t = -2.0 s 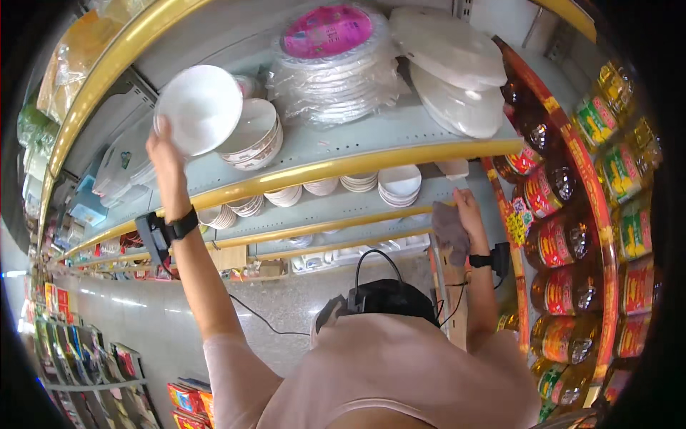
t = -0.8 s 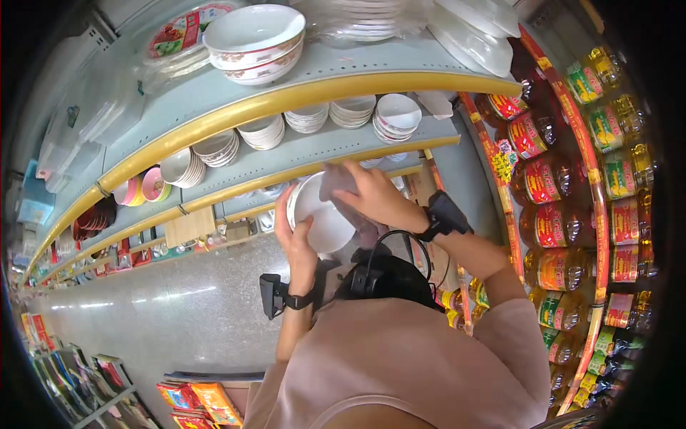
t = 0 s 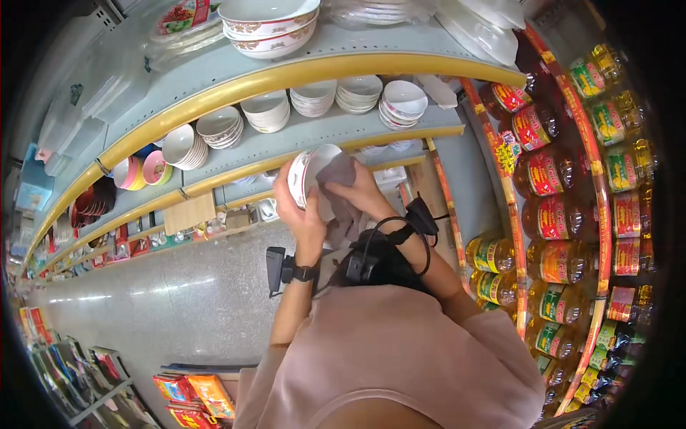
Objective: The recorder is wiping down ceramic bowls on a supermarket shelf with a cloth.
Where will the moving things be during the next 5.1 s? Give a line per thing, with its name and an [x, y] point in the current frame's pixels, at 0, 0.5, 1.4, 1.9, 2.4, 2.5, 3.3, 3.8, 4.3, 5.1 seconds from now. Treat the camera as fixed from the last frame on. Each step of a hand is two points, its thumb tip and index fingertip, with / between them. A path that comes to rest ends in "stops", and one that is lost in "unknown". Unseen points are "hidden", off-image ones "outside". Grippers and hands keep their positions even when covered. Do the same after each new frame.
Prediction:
white ceramic bowl with floral trim: [313, 178] [320, 215] [312, 182] [329, 212] [311, 186] [318, 194] [330, 207] [307, 177] [320, 197] [316, 179]
gray-purple wiping cloth: [341, 196] [322, 182] [338, 198] [342, 182] [344, 197] [346, 186] [331, 171] [338, 192] [336, 160] [347, 178]
left hand: [314, 191]/[293, 162] [313, 212]/[307, 184] [313, 195]/[294, 169] [320, 214]/[320, 185] [306, 209]/[289, 179] [309, 212]/[300, 176] [319, 216]/[312, 177] [306, 199]/[277, 178] [308, 189]/[300, 172] [302, 190]/[286, 166]
right hand: [328, 185]/[336, 159] [335, 193]/[324, 175] [331, 181]/[344, 156] [351, 188]/[345, 170] [335, 187]/[348, 166] [342, 184]/[353, 159] [352, 182]/[339, 165] [329, 180]/[333, 158] [337, 177]/[333, 155] [337, 174]/[350, 150]

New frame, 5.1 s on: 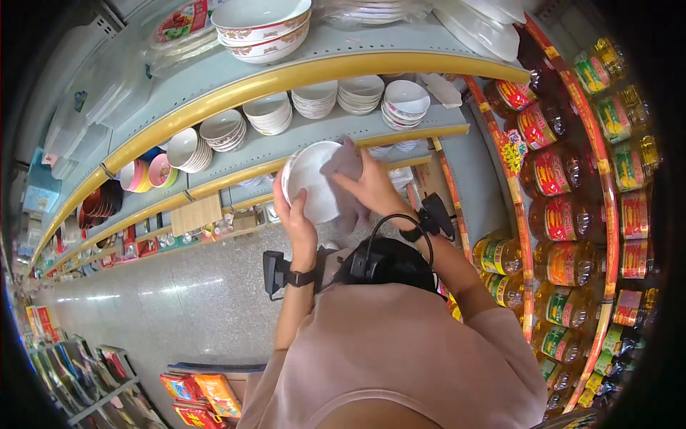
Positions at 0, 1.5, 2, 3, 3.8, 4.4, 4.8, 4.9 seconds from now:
white ceramic bowl with floral trim: [316, 181] [366, 170] [455, 125] [425, 113] [441, 102] stops
white ceramic bowl with floral trim: [262, 19] [262, 19] [262, 19] [262, 19] outside [327, 175] [283, 189] [287, 197]
gray-purple wiping cloth: [347, 180] [411, 205] [471, 171] [446, 145] [479, 157] [382, 203] [355, 186] [356, 165]
left hand: [301, 192]/[286, 169] [340, 157]/[340, 147] [428, 132]/[415, 125] [215, 37]/[194, 52] [157, 28]/[160, 40] [296, 175]/[290, 160] [261, 200]/[263, 184] [266, 207]/[265, 189]
right hand: [337, 176]/[350, 152] [392, 172]/[395, 180] [469, 140]/[466, 147] [439, 117]/[438, 123] [489, 124]/[477, 129] [350, 172]/[345, 170] [347, 171]/[339, 162] [351, 151]/[351, 141]

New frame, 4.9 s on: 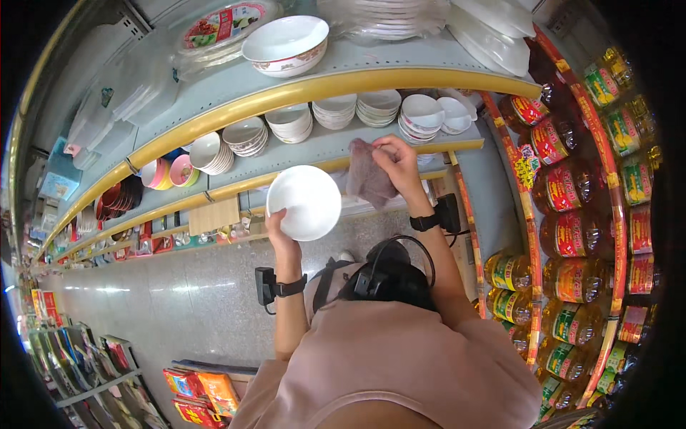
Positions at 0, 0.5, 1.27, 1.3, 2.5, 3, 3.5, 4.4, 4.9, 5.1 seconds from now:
white ceramic bowl with floral trim: [303, 203] [334, 221] [317, 204] [316, 207] [330, 214] [310, 192] [337, 211] [335, 216] [300, 187] [295, 190]
gray-purple wiping cloth: [370, 175] [328, 184] [344, 190] [341, 191] [335, 182] [335, 203] [336, 179] [337, 181] [338, 220] [354, 203]
left hand: [282, 210]/[283, 193] [318, 220]/[313, 192] [305, 212]/[294, 188] [304, 214]/[294, 189] [317, 221]/[308, 191] [305, 207]/[290, 180] [320, 219]/[315, 183] [321, 220]/[314, 187] [283, 200]/[275, 180] [270, 196]/[272, 184]
right hand: [366, 161]/[366, 152] [330, 198]/[330, 168] [338, 190]/[347, 165] [337, 193]/[345, 167] [344, 188]/[340, 168] [324, 189]/[338, 167] [352, 187]/[342, 171] [343, 191]/[342, 165] [330, 203]/[343, 175] [361, 194]/[356, 171]

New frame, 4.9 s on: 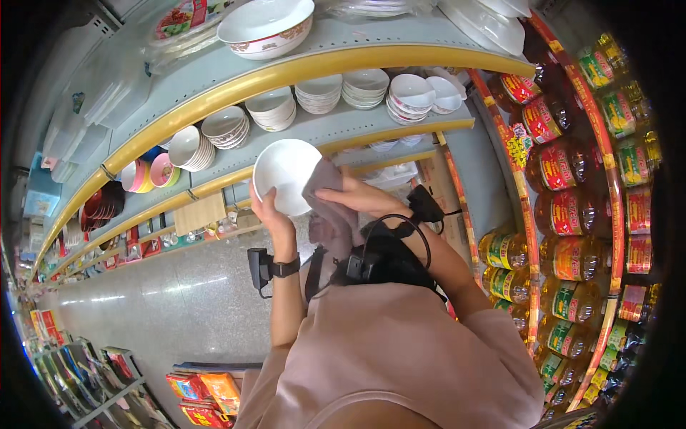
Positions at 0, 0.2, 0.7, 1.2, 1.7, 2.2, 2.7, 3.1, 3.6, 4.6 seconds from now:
white ceramic bowl with floral trim: [288, 177] [283, 180] [321, 177] [311, 154] [444, 116] [476, 93] [449, 95] [447, 96] [449, 90] [449, 90]
white ceramic bowl with floral trim: [266, 28] [266, 28] [266, 28] [266, 28] [266, 28] [266, 28] [266, 28] [266, 28] [259, 23] [345, 185]
gray-purple wiping cloth: [331, 209] [349, 190] [346, 157] [397, 177] [450, 179] [469, 142] [448, 132] [450, 134] [454, 132] [342, 143]
left hand: [272, 191]/[261, 171] [257, 188]/[259, 175] [295, 172]/[290, 150] [271, 163]/[281, 147] [406, 125]/[395, 111] [418, 141]/[414, 137] [286, 113]/[291, 117] [197, 63]/[193, 69] [218, 67]/[209, 47] [321, 188]/[322, 159]
right hand: [322, 191]/[334, 160] [356, 180]/[348, 156] [328, 180]/[316, 172] [395, 176]/[375, 166] [438, 141]/[437, 149] [471, 113]/[468, 119] [448, 105]/[449, 112] [447, 106]/[450, 114] [451, 99]/[454, 110] [353, 156]/[341, 125]

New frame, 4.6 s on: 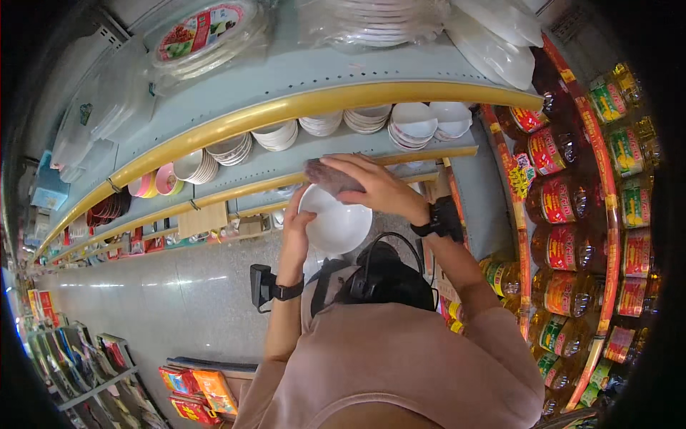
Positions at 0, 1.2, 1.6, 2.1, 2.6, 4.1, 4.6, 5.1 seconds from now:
white ceramic bowl with floral trim: [334, 218] [301, 234] [295, 228] [275, 195] [305, 216] [300, 204] [281, 190] [286, 193]
gray-purple wiping cloth: [333, 178] [349, 182] [323, 209] [316, 212] [297, 186] [312, 182] [317, 198] [300, 169]
left hand: [312, 218]/[316, 188] [272, 234]/[285, 206] [277, 224]/[283, 193] [273, 207]/[255, 177] [290, 217]/[289, 186] [283, 211]/[280, 194] [263, 205]/[262, 188] [257, 193]/[267, 175]
right hand: [344, 190]/[333, 160] [369, 160]/[348, 162] [317, 199]/[301, 173] [302, 193]/[312, 170] [315, 191]/[299, 179] [320, 187]/[312, 163] [308, 192]/[326, 164] [311, 192]/[294, 179]

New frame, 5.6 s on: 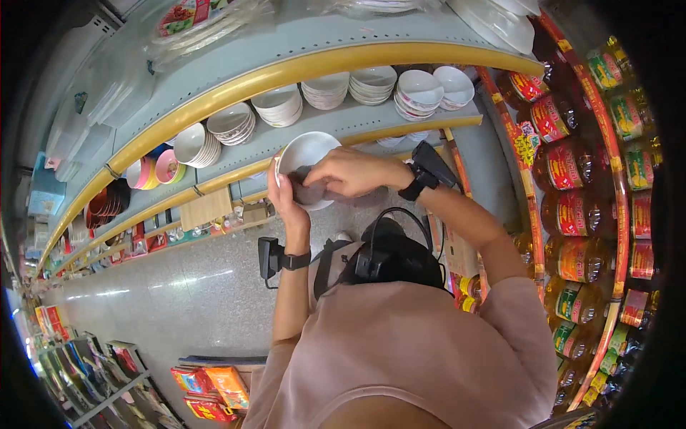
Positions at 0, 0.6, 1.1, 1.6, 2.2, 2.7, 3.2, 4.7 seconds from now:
white ceramic bowl with floral trim: [311, 171] [325, 149] [355, 134] [345, 155] [323, 167] [305, 178] hidden [324, 179]
gray-purple wiping cloth: [312, 188] [413, 174] [439, 135] [403, 135] [386, 143] [372, 129] [331, 145] [350, 144]
left hand: [276, 175]/[280, 157] [285, 155]/[296, 140] [321, 132]/[324, 122] [299, 157]/[312, 142] unknown
right hand: [331, 184]/[310, 182] [395, 151]/[394, 154] [441, 123]/[436, 113] [417, 109]/[394, 116] [410, 138]/[390, 130] [390, 118]/[379, 111] [345, 146]/[346, 146] [344, 161]/[339, 132]

